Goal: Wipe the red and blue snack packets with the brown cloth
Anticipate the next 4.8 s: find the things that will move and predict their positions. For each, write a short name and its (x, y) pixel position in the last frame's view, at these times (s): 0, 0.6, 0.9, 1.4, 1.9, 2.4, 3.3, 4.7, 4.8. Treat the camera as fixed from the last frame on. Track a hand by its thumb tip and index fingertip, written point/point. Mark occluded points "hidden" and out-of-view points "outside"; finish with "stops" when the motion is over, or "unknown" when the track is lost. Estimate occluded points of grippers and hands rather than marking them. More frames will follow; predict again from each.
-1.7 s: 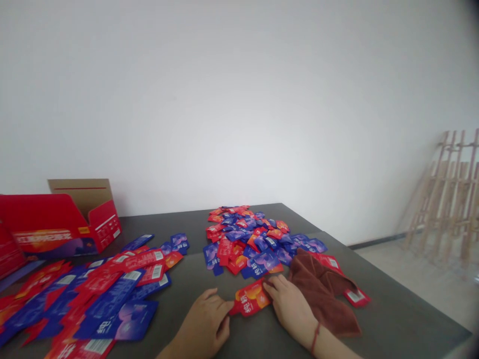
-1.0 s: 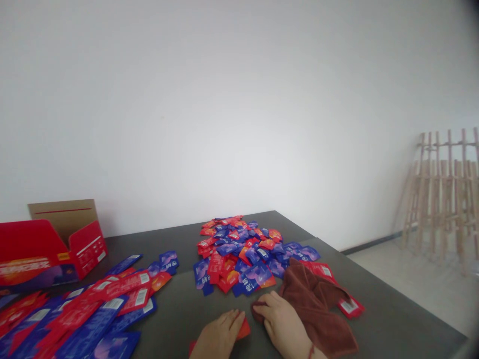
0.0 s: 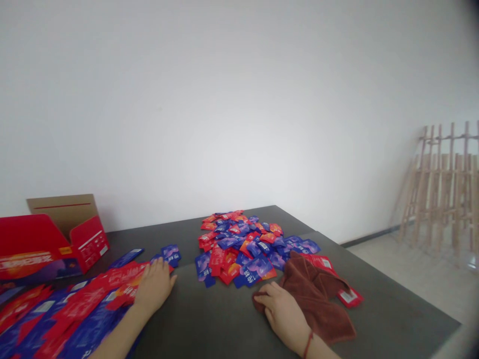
brown cloth: (314, 296) (315, 294) (315, 294) (313, 294) (297, 303) (301, 303) (294, 306) (293, 299) (297, 295)
red snack packet: (217, 260) (217, 258) (214, 279) (244, 320) (233, 328) (237, 320) (226, 324) (231, 309) (231, 311)
left hand: (175, 274)/(169, 263) (215, 269)/(217, 256) (206, 287)/(217, 276) (226, 331)/(230, 308) (221, 326)/(227, 316) (226, 332)/(234, 309) (218, 323)/(233, 304) (214, 330)/(232, 304) (215, 329)/(231, 304)
right hand: (270, 306)/(253, 305) (271, 305)/(255, 306) (272, 299)/(256, 295) (266, 306)/(251, 304) (244, 331)/(234, 324) (244, 332)/(238, 331) (234, 327)/(231, 323) (236, 319)/(226, 311) (244, 305)/(234, 300)

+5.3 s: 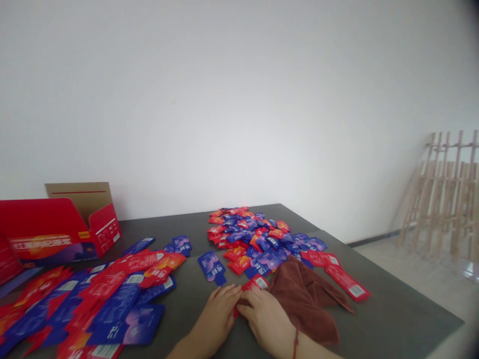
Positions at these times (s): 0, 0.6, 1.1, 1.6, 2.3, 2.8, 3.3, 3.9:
brown cloth: (305, 296) (308, 295) (309, 299) (320, 296) (333, 294) (324, 291) (316, 291) (319, 290)
red snack packet: (246, 294) (244, 306) (246, 305) (249, 304) (258, 301) (252, 291) (246, 303) (248, 299)
left hand: (228, 314)/(246, 293) (226, 319)/(250, 300) (231, 315)/(250, 303) (229, 321)/(247, 285) (243, 325)/(256, 303) (235, 298)/(245, 279) (233, 299)/(237, 293) (231, 300)/(238, 290)
right hand: (244, 313)/(237, 311) (255, 303)/(246, 305) (260, 313)/(248, 304) (269, 301)/(260, 299) (284, 283)/(278, 284) (281, 275)/(273, 271) (256, 294)/(253, 291) (260, 291)/(257, 293)

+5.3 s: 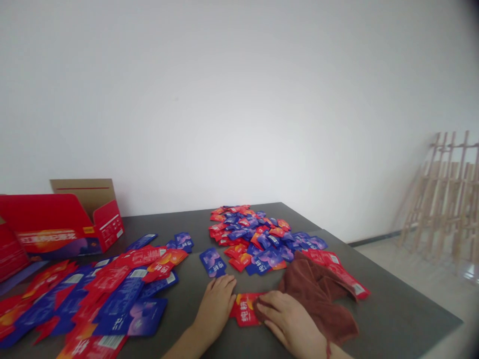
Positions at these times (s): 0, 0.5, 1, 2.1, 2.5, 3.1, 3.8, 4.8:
brown cloth: (318, 293) (308, 281) (292, 291) (309, 291) (324, 285) (322, 283) stops
red snack packet: (248, 308) (245, 302) (232, 306) (240, 306) (253, 296) (190, 295) (165, 287) (165, 287)
blue snack packet: (213, 262) (213, 262) (213, 262) (213, 262) (213, 262) (213, 262) (214, 258) (247, 323)
left hand: (230, 295)/(238, 283) (225, 296)/(237, 281) (223, 297)/(236, 280) (223, 296)/(235, 282) (238, 297)/(247, 282) (179, 314)/(205, 292) (227, 268)/(221, 253) (231, 353)/(248, 313)
right hand: (264, 319)/(253, 307) (250, 291)/(244, 285) (231, 325)/(228, 316) (245, 314)/(240, 305) (265, 270)/(260, 273) (264, 276)/(257, 277) (262, 275)/(257, 277) (263, 268)/(254, 266)

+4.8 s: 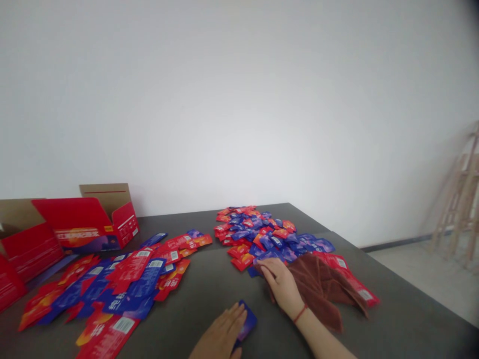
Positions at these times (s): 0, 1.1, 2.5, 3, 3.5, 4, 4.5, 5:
brown cloth: (320, 287) (312, 291) (324, 293) (344, 298) (315, 296) (325, 296) (330, 299) (341, 296)
blue snack packet: (245, 321) (248, 305) (259, 302) (274, 291) (253, 287) (258, 292) (260, 290) (263, 290)
left hand: (231, 348)/(248, 312) (230, 311)/(238, 293) (251, 332)/(266, 313) (249, 335)/(264, 308) (241, 321)/(260, 306) (245, 320)/(256, 308) (243, 321)/(256, 310) (241, 321)/(256, 309)
right hand: (262, 269)/(255, 266) (262, 312)/(251, 302) (268, 296)/(261, 290) (291, 288)/(288, 289) (260, 297)/(256, 296) (265, 289)/(263, 293) (272, 299)/(265, 293) (279, 282)/(276, 284)

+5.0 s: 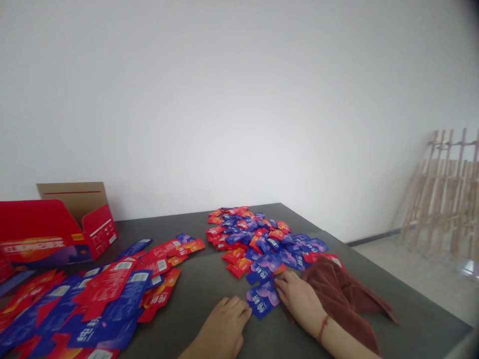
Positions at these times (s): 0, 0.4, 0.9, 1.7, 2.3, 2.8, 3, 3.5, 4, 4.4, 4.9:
brown cloth: (341, 297) (320, 305) (333, 306) (322, 300) (334, 296) (316, 299) (317, 300) (327, 299) (317, 298) (308, 304) (319, 303)
blue snack packet: (264, 298) (265, 291) (257, 303) (253, 303) (260, 302) (247, 310) (247, 307) (251, 303) (247, 305) (244, 301) (252, 298)
left hand: (241, 336)/(256, 319) (241, 333)/(255, 316) (241, 329)/(255, 316) (244, 324)/(252, 317) (242, 316)/(248, 313) (233, 308)/(235, 297) (233, 309)/(236, 286) (235, 310)/(239, 289) (234, 309)/(243, 292) stops
right hand: (278, 287)/(274, 289) (255, 304)/(252, 307) (267, 300)/(264, 303) (256, 303)/(251, 299) (275, 292)/(268, 293) (259, 304)/(251, 298) (253, 301)/(250, 302) (270, 300)/(263, 300) (258, 301)/(252, 293) (247, 313)/(242, 305) (264, 320)/(254, 309)

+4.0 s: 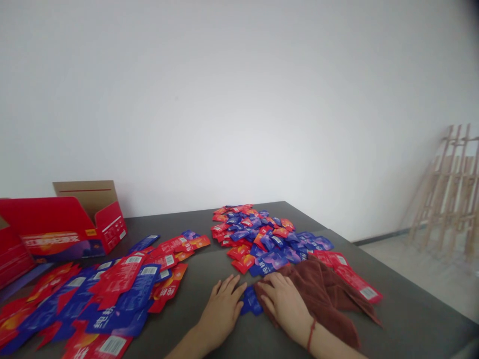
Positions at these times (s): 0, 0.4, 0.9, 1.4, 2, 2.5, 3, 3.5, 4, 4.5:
brown cloth: (322, 295) (313, 300) (324, 300) (338, 297) (338, 300) (330, 297) (321, 304) (348, 296) (338, 289) (344, 290)
blue snack packet: (252, 300) (249, 296) (256, 294) (259, 297) (259, 297) (254, 297) (247, 300) (267, 295) (259, 299) (180, 276)
left hand: (239, 304)/(248, 287) (237, 302)/(248, 287) (239, 302)/(249, 287) (239, 303)/(249, 287) (239, 303)/(249, 287) (239, 302)/(248, 286) (238, 303)/(248, 287) (247, 300)/(258, 285) (258, 316)/(274, 300) (180, 279)/(192, 268)
right hand: (263, 296)/(257, 289) (252, 307)/(247, 299) (269, 315)/(259, 304) (279, 295)/(271, 289) (277, 294)/(271, 289) (266, 287)/(263, 285) (257, 293)/(254, 292) (285, 273)/(284, 274) (278, 269)/(270, 259) (277, 273)/(266, 268)

